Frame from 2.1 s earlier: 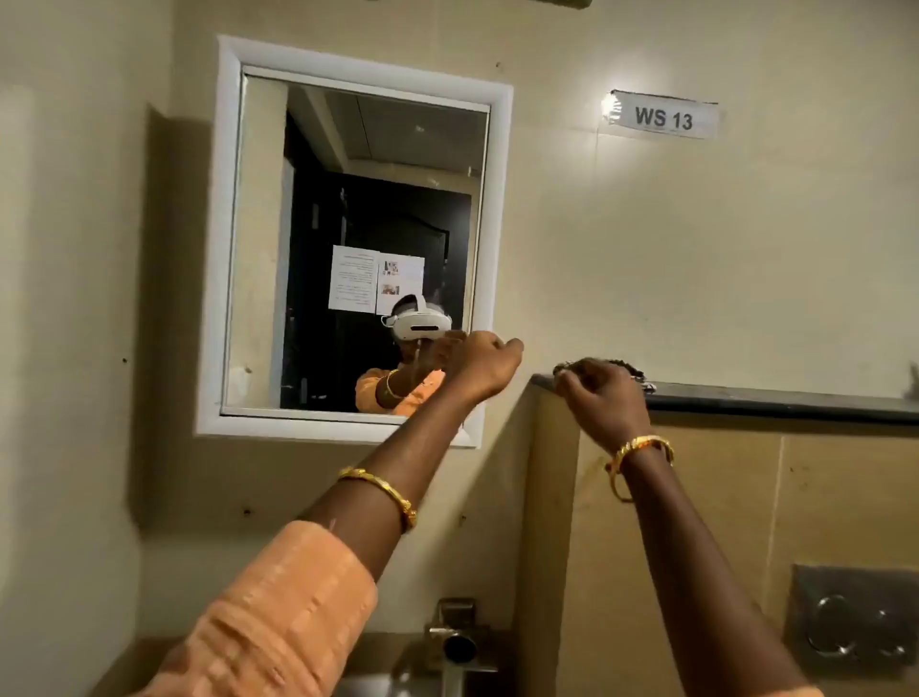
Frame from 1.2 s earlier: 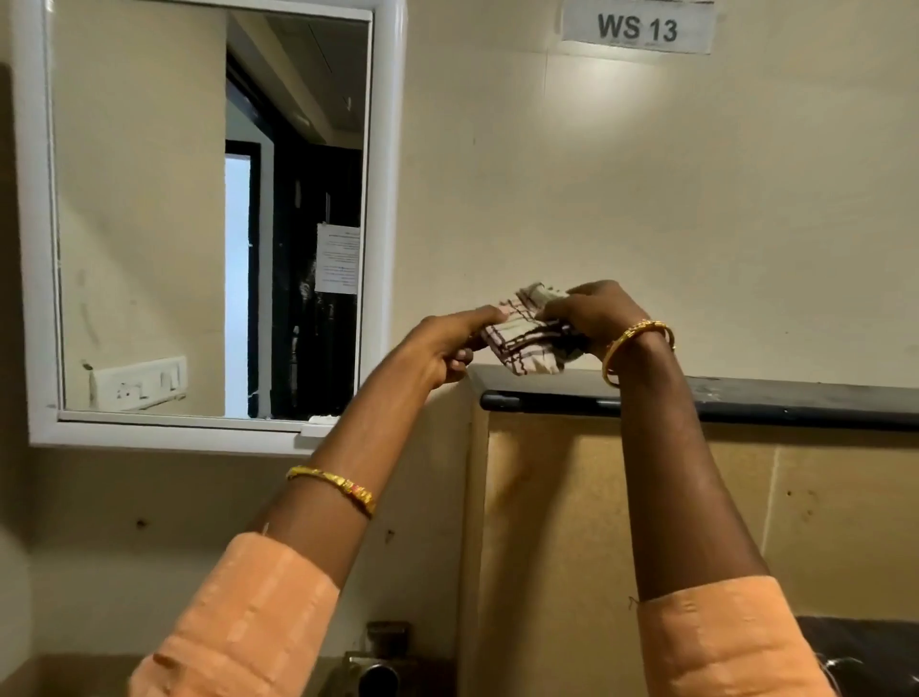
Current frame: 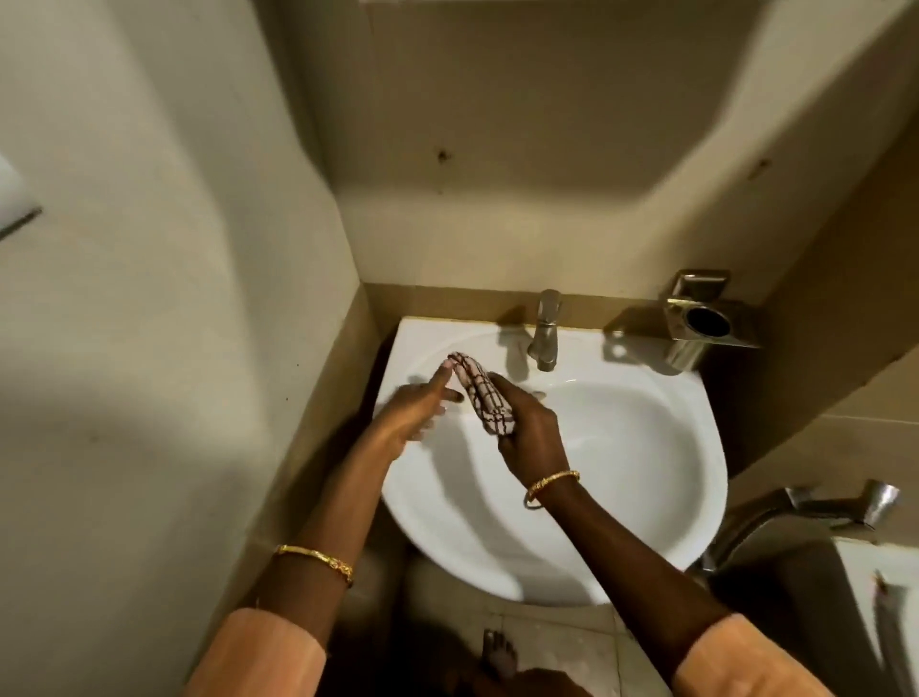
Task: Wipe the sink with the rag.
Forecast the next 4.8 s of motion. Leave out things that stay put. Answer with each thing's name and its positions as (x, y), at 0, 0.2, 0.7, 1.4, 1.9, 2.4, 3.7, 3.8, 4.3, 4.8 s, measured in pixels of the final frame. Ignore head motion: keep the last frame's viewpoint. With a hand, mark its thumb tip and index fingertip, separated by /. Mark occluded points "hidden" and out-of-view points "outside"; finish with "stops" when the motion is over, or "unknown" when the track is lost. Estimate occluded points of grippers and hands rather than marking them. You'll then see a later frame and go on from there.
white checkered rag: (482, 394) (484, 341) (424, 369) (448, 336) (494, 333) (408, 342) (412, 346) (409, 351) (399, 346) (380, 408)
left hand: (450, 361)/(460, 396) (406, 396)/(380, 384) (398, 417)/(381, 390) (396, 414)/(384, 395) (397, 413)/(386, 393) (397, 413)/(383, 401) (395, 408)/(385, 408) (400, 407)/(389, 408) (387, 466)/(365, 452) (383, 470)/(359, 452)
right hand: (509, 429)/(493, 374) (514, 377)/(486, 333) (416, 441)/(416, 396) (442, 361)/(434, 332) (480, 350)/(488, 325) (392, 374)/(381, 354) (396, 385)/(387, 353) (401, 385)/(389, 357) (380, 374)/(373, 356) (367, 444)/(365, 430)

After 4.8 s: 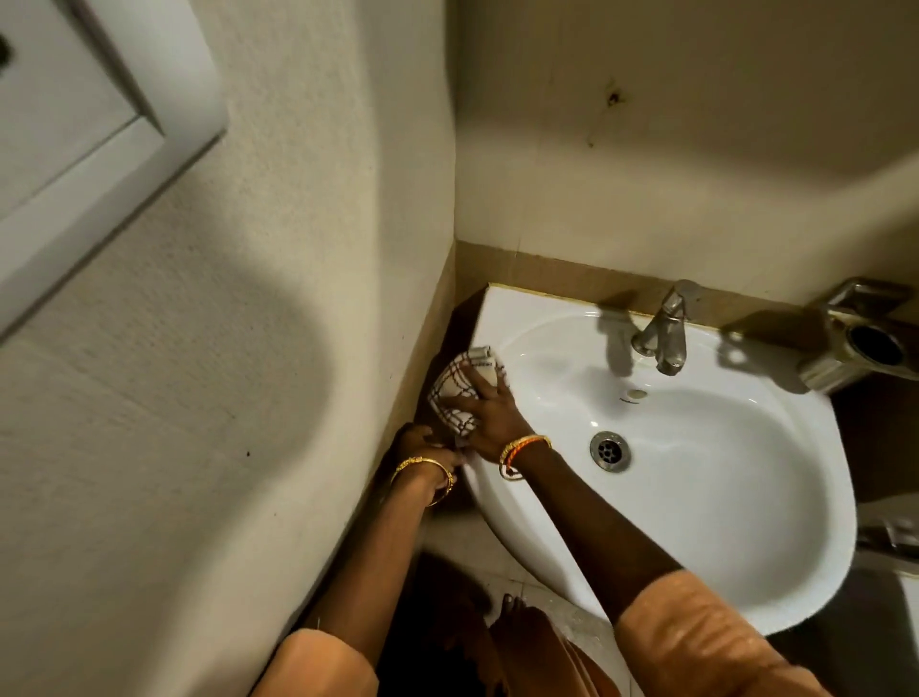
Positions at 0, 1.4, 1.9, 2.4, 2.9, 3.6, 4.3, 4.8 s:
white checkered rag: (467, 388) (484, 483) (501, 512) (598, 588) (614, 591) (683, 611) (771, 593) (803, 573)
left hand: (471, 459)/(439, 432) (409, 462)/(444, 459) (469, 489)/(464, 467) (476, 573)/(510, 503) (529, 583)/(537, 516) (543, 622)/(553, 561) (697, 649)/(690, 610) (775, 640)/(741, 595)
right hand: (452, 426)/(446, 408) (473, 529)/(463, 468) (487, 553)/(476, 506) (594, 621)/(590, 555) (608, 608)/(620, 576) (662, 644)/(658, 596) (737, 614)/(735, 584) (768, 591)/(775, 561)

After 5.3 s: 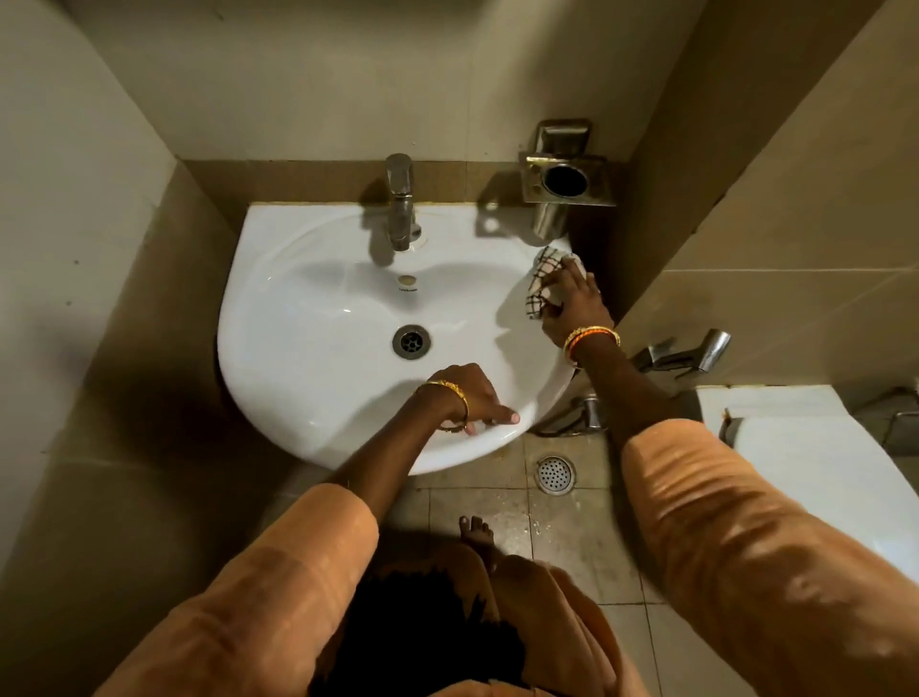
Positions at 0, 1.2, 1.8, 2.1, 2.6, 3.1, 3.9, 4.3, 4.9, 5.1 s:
white checkered rag: (553, 282) (537, 231) (495, 225) (462, 220) (456, 217) (454, 226) (273, 250) (333, 223) (413, 285) (427, 280)
left hand: (520, 422)/(495, 419) (544, 400)/(533, 385) (532, 401)/(529, 386) (395, 361)/(399, 350) (258, 350)/(215, 324) (253, 346)/(212, 320) stops
right hand: (551, 314)/(553, 273) (516, 277)/(511, 247) (491, 271)/(479, 246) (419, 243)/(442, 234) (425, 247)/(439, 218) (439, 268)/(443, 237) (268, 283)/(273, 239) (322, 245)/(332, 212) (394, 300)/(435, 273) (416, 268)/(453, 274)

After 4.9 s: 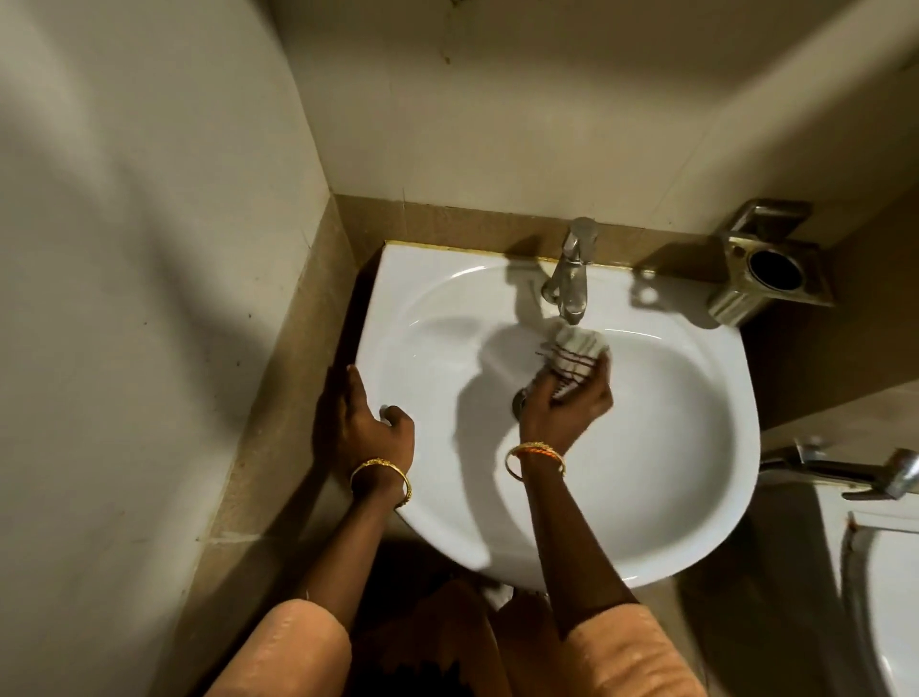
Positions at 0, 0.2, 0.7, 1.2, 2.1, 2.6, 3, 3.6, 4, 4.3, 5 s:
white checkered rag: (573, 359) (576, 350) (471, 333) (447, 340) (415, 397) (545, 504) (464, 496) (557, 511) (658, 466) (652, 472) (680, 381)
left hand: (389, 413)/(349, 372) (388, 411)/(348, 372) (381, 403)/(346, 368) (355, 392)/(347, 371) (366, 406)/(351, 382) (382, 396)/(351, 375) (407, 447)/(350, 435) (400, 447)/(347, 425) (400, 447)/(346, 425) (399, 447)/(347, 423) (388, 393)/(342, 385)
right hand: (549, 374)/(599, 350) (571, 338)/(603, 345) (461, 346)/(495, 329) (424, 363)/(449, 327) (379, 395)/(392, 371) (517, 527)/(518, 487) (444, 490)/(440, 466) (529, 522)/(522, 487) (627, 498)/(626, 452) (628, 495)/(630, 448) (656, 412)/(681, 331)

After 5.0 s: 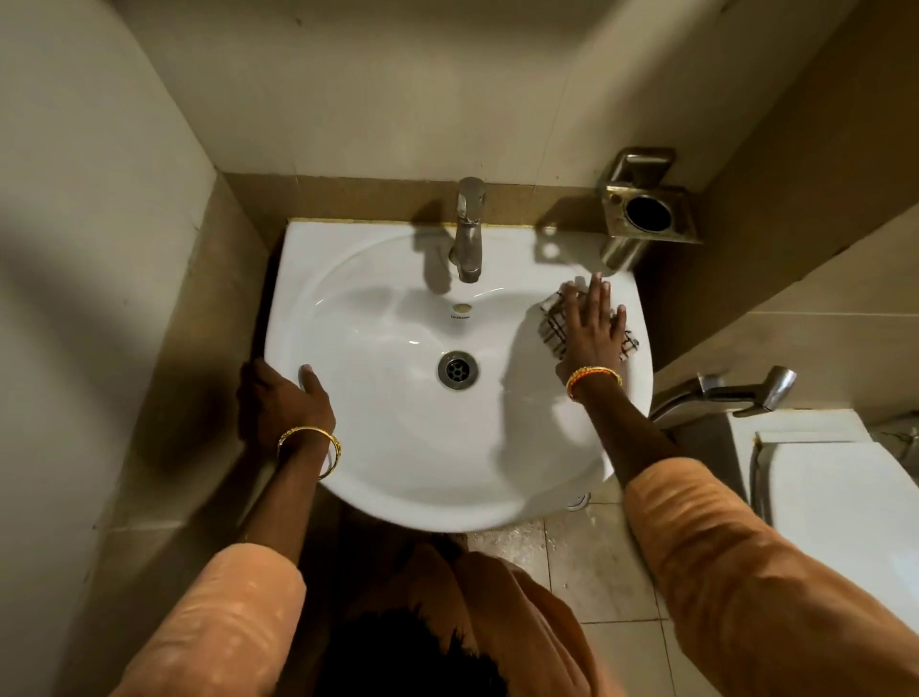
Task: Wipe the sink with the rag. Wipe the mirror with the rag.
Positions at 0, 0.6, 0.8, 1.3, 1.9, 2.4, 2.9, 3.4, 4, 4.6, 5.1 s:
white checkered rag: (583, 328) (507, 323) (469, 334) (422, 326) (387, 368) (540, 370) (354, 401) (594, 382) (382, 479) (421, 255) hidden
left hand: (304, 371)/(257, 368) (301, 369)/(251, 366) (301, 368)/(250, 365) (279, 366)/(248, 360) (274, 375)/(253, 360) (277, 377)/(255, 362) (276, 374)/(253, 359) (282, 371)/(258, 359) (283, 369)/(264, 356) (285, 296)/(268, 284) unknown
right hand: (566, 360)/(578, 281) (509, 326)/(537, 303) (474, 337)/(506, 306) (420, 329)/(457, 329) (383, 396)/(381, 353) (526, 392)/(518, 351) (338, 421)/(339, 386) (570, 401)/(571, 378) (365, 463)/(356, 450) (464, 194)/(403, 195) unknown

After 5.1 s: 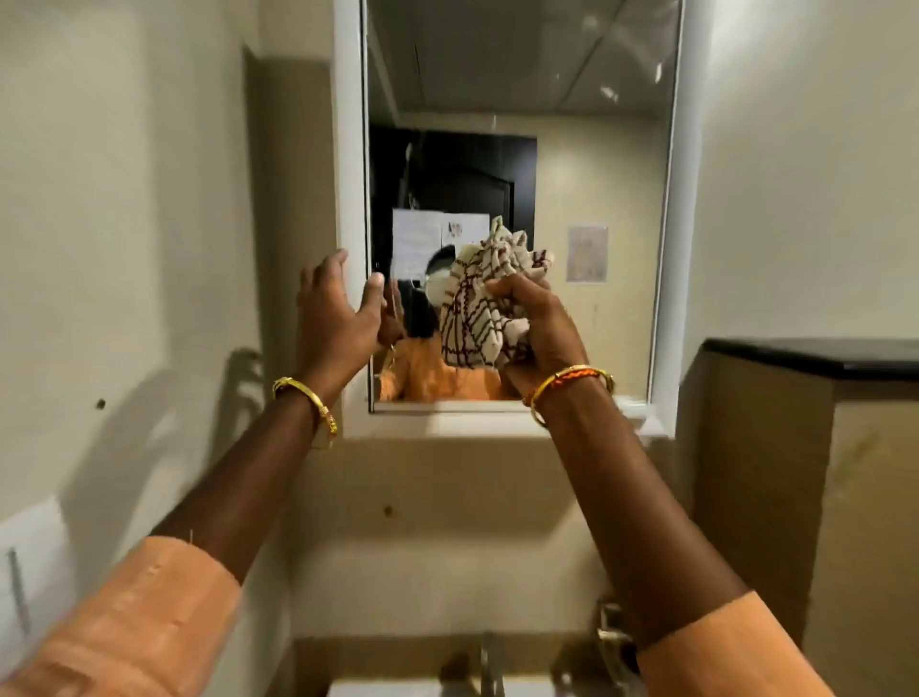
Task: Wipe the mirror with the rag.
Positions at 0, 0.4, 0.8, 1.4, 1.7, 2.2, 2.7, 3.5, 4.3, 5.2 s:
white checkered rag: (495, 295) (513, 6) outside (410, 9) (398, 108) (511, 18) (493, 27) (670, 121) (598, 86) (683, 128)
left hand: (378, 274)/(348, 254) (359, 148)/(350, 156) (355, 159)/(347, 151) (346, 167)/(340, 145) (348, 167)/(338, 143) (351, 172)/(335, 148) (354, 159)/(340, 140) (350, 167)/(338, 137) (350, 172)/(340, 144) (343, 178)/(336, 149)
right hand: (478, 290)/(478, 268) (502, 26)/outside (382, 17)/outside (367, 17)/outside (366, 153)/(354, 103) (468, 29)/outside (447, 56)/(441, 10) (632, 116)/(654, 83) (551, 77)/(568, 53) (638, 134)/(656, 96)

